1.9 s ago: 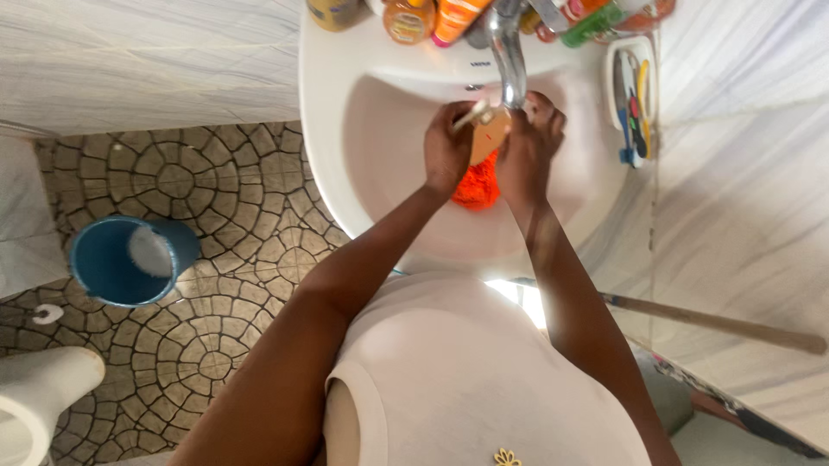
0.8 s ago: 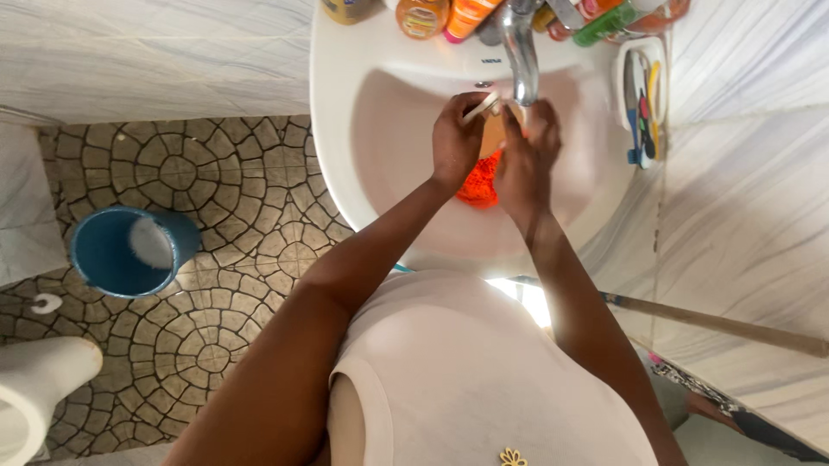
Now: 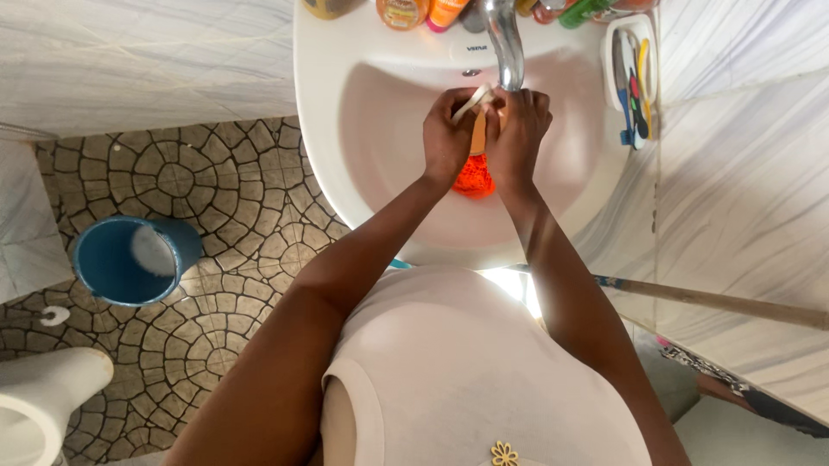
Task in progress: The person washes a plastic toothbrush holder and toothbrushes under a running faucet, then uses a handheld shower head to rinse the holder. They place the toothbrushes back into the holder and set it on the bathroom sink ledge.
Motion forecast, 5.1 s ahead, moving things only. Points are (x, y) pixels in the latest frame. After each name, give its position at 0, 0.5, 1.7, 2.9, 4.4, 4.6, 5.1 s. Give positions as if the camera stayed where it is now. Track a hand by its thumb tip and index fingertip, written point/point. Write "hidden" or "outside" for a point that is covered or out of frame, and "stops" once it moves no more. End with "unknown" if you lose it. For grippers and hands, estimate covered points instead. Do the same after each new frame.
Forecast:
cream plastic toothbrush holder: (481, 122) (482, 125) (485, 129) (489, 137) (479, 142) stops
left hand: (474, 107)/(473, 93) (476, 111)/(476, 97) (465, 109)/(472, 89) (475, 133)/(481, 122) (465, 126)/(467, 114) stops
right hand: (484, 107)/(495, 90) (485, 108)/(497, 92) (477, 130)/(492, 108) (502, 124)/(502, 119) (476, 129)/(490, 115) (480, 124)/(485, 120) (476, 132)/(487, 125)

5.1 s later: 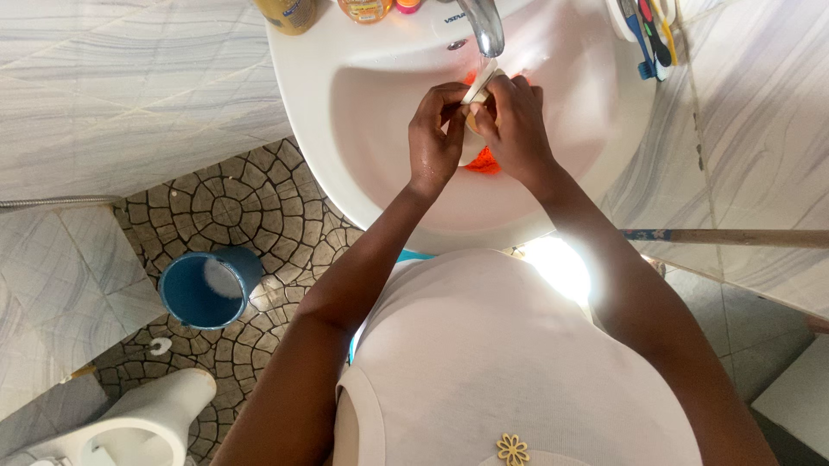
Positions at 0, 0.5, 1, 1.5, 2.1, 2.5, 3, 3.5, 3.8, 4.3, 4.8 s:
cream plastic toothbrush holder: (477, 113) (474, 111) (474, 118) (478, 105) (471, 101) (479, 96) (455, 89) (432, 111) (424, 110) (441, 110) (421, 124)
orange mesh sponge: (484, 159) (484, 159) (484, 159) (484, 159) (484, 159) (484, 159) (484, 159) (492, 119) (458, 138) (510, 87) (483, 95)
left hand: (465, 106)/(466, 93) (456, 104)/(456, 93) (462, 107)/(460, 87) (463, 93)/(462, 75) (459, 89)/(456, 76) (468, 72)/(465, 65) (447, 57)/(444, 32) (416, 97)/(417, 76) (408, 106)/(406, 79) (428, 104)/(423, 76) (398, 129)/(391, 108)
right hand: (475, 107)/(484, 96) (475, 102)/(483, 97) (477, 102)/(477, 78) (487, 67)/(486, 66) (482, 84)/(482, 51) (494, 68)/(500, 60) (466, 54)/(459, 56) (484, 88)/(501, 68) (409, 162)/(438, 118) (470, 99)/(488, 64) (488, 58)/(478, 56)

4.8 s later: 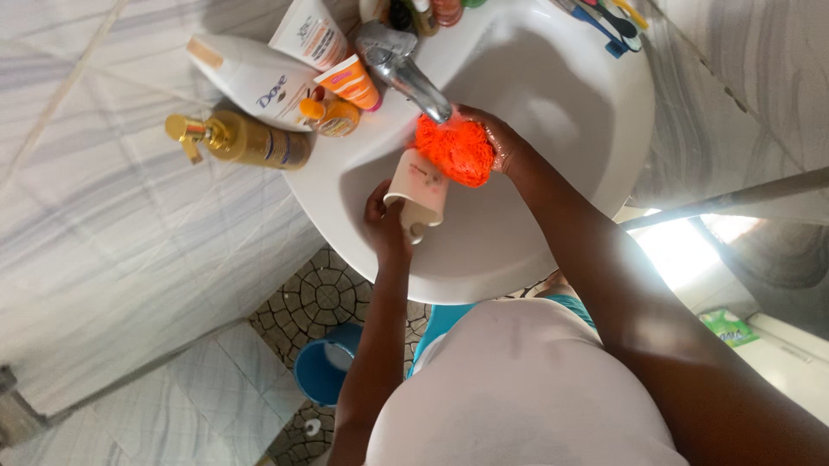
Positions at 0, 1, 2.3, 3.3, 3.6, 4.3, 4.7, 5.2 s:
cream plastic toothbrush holder: (418, 189) (475, 165) (451, 153) (431, 152) (419, 176) (471, 145) (490, 128) (475, 148)
orange mesh sponge: (456, 148) (522, 175) (489, 241) (453, 230) (463, 154) (508, 173) (508, 173) (477, 215)
left hand: (399, 204)/(388, 187) (454, 176)/(454, 164) (453, 168)/(447, 162) (426, 178)/(409, 163) (407, 201)/(394, 183) (456, 153)/(460, 143) (476, 147)/(470, 124) (453, 142)/(448, 132)
right hand: (446, 114)/(441, 112) (491, 129)/(480, 137) (505, 247)/(495, 243) (419, 220)/(413, 211) (473, 111)/(452, 117) (486, 126)/(493, 102) (522, 100)/(516, 84) (479, 207)/(474, 190)

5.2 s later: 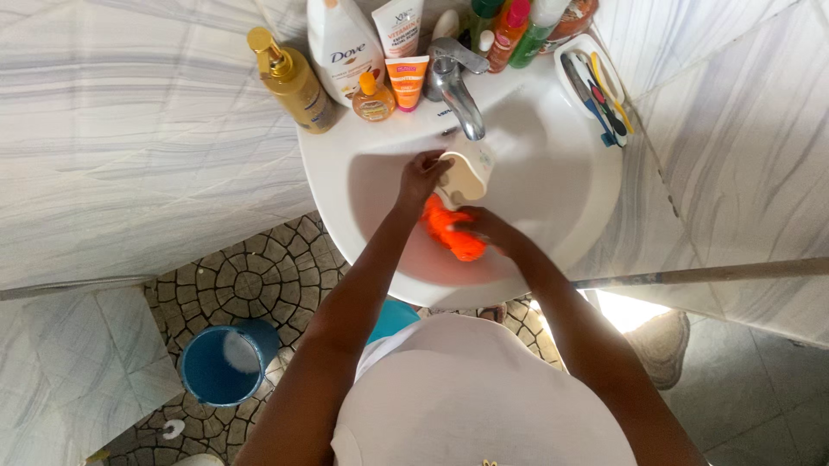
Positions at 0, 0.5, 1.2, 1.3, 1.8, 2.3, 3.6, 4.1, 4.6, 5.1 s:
cream plastic toothbrush holder: (464, 175) (464, 159) (431, 216) (431, 216) (431, 216) (431, 216) (462, 227) (452, 228) (464, 230) (461, 229)
orange mesh sponge: (453, 229) (508, 211) (435, 211) (422, 208) (230, 329) (242, 400) stops
chrome faucet lever: (461, 54) (461, 54) (461, 54) (461, 54) (461, 54) (461, 54) (461, 54) (432, 123) (465, 116) (465, 116)
left hand: (450, 160)/(445, 152) (435, 153)/(435, 151) (411, 247)/(422, 227) (429, 256)/(405, 242) (166, 454)/(165, 427) (207, 425)/(219, 401) (451, 231)/(438, 216) (447, 223)/(434, 213) (458, 223)/(449, 210) (441, 220)/(441, 212)
right hand: (452, 227)/(448, 213) (515, 215)/(509, 204) (445, 246)/(435, 229) (424, 256)/(412, 240) outside/(146, 438) outside/(213, 460) (492, 213)/(493, 194) (451, 143)/(440, 136) (490, 171)/(480, 172) (473, 241)/(475, 220)

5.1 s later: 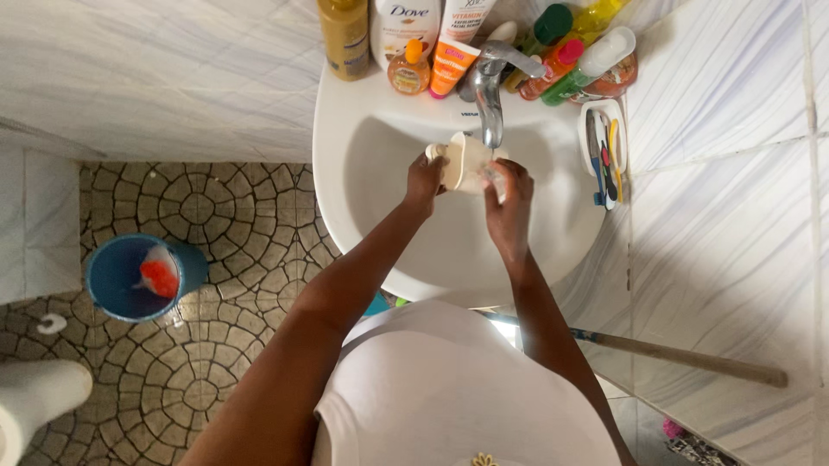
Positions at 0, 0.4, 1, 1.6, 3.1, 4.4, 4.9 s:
cream plastic toothbrush holder: (465, 164) (454, 162) (485, 175) (504, 187) (496, 174) (460, 171) (482, 161)
left hand: (446, 158)/(448, 153) (430, 162)/(424, 154) (464, 163)/(464, 151) (469, 149)/(479, 156) (466, 153)/(475, 148) (418, 157)/(421, 153) (452, 151)/(462, 143)
right hand: (475, 172)/(483, 157) (479, 134)/(465, 138) (498, 173)/(506, 158) (524, 193)/(528, 165) (519, 179)/(519, 147) (493, 145)/(490, 139) (516, 152)/(516, 141)

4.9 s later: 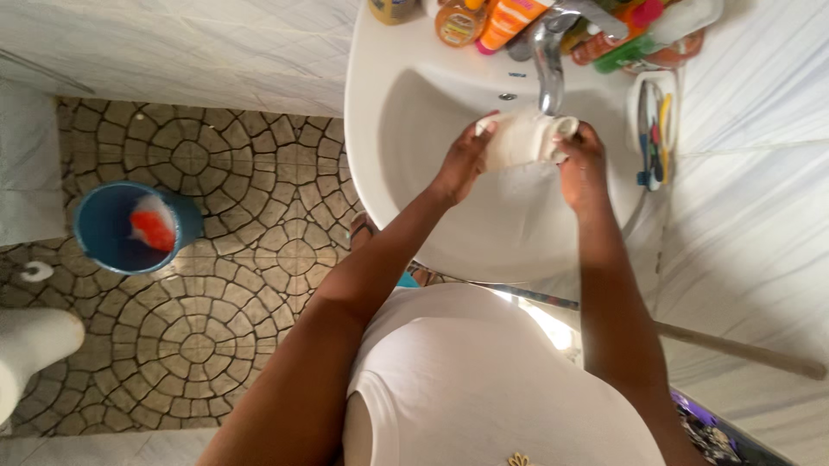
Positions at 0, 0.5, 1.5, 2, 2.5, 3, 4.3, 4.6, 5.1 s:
cream plastic toothbrush holder: (523, 140) (502, 133) (379, 158) (479, 113) (384, 161) outside (2, 213) (100, 304) (281, 342)
square handheld shower head: hidden hidden hidden hidden hidden outside outside outside (322, 235)
left hand: (493, 124)/(501, 115) (471, 156)/(464, 145) (390, 168)/(326, 125) (442, 182)/(420, 145) (90, 101)/(91, 82) outside (50, 188)/(60, 191) outside (342, 201)/(362, 209)
right hand: (562, 135)/(562, 123) (521, 149)/(521, 128) (417, 129)/(391, 138) (498, 91)/(499, 98) (366, 82)/(345, 109) outside outside (3, 234)/(39, 235) (272, 267)/(264, 259)

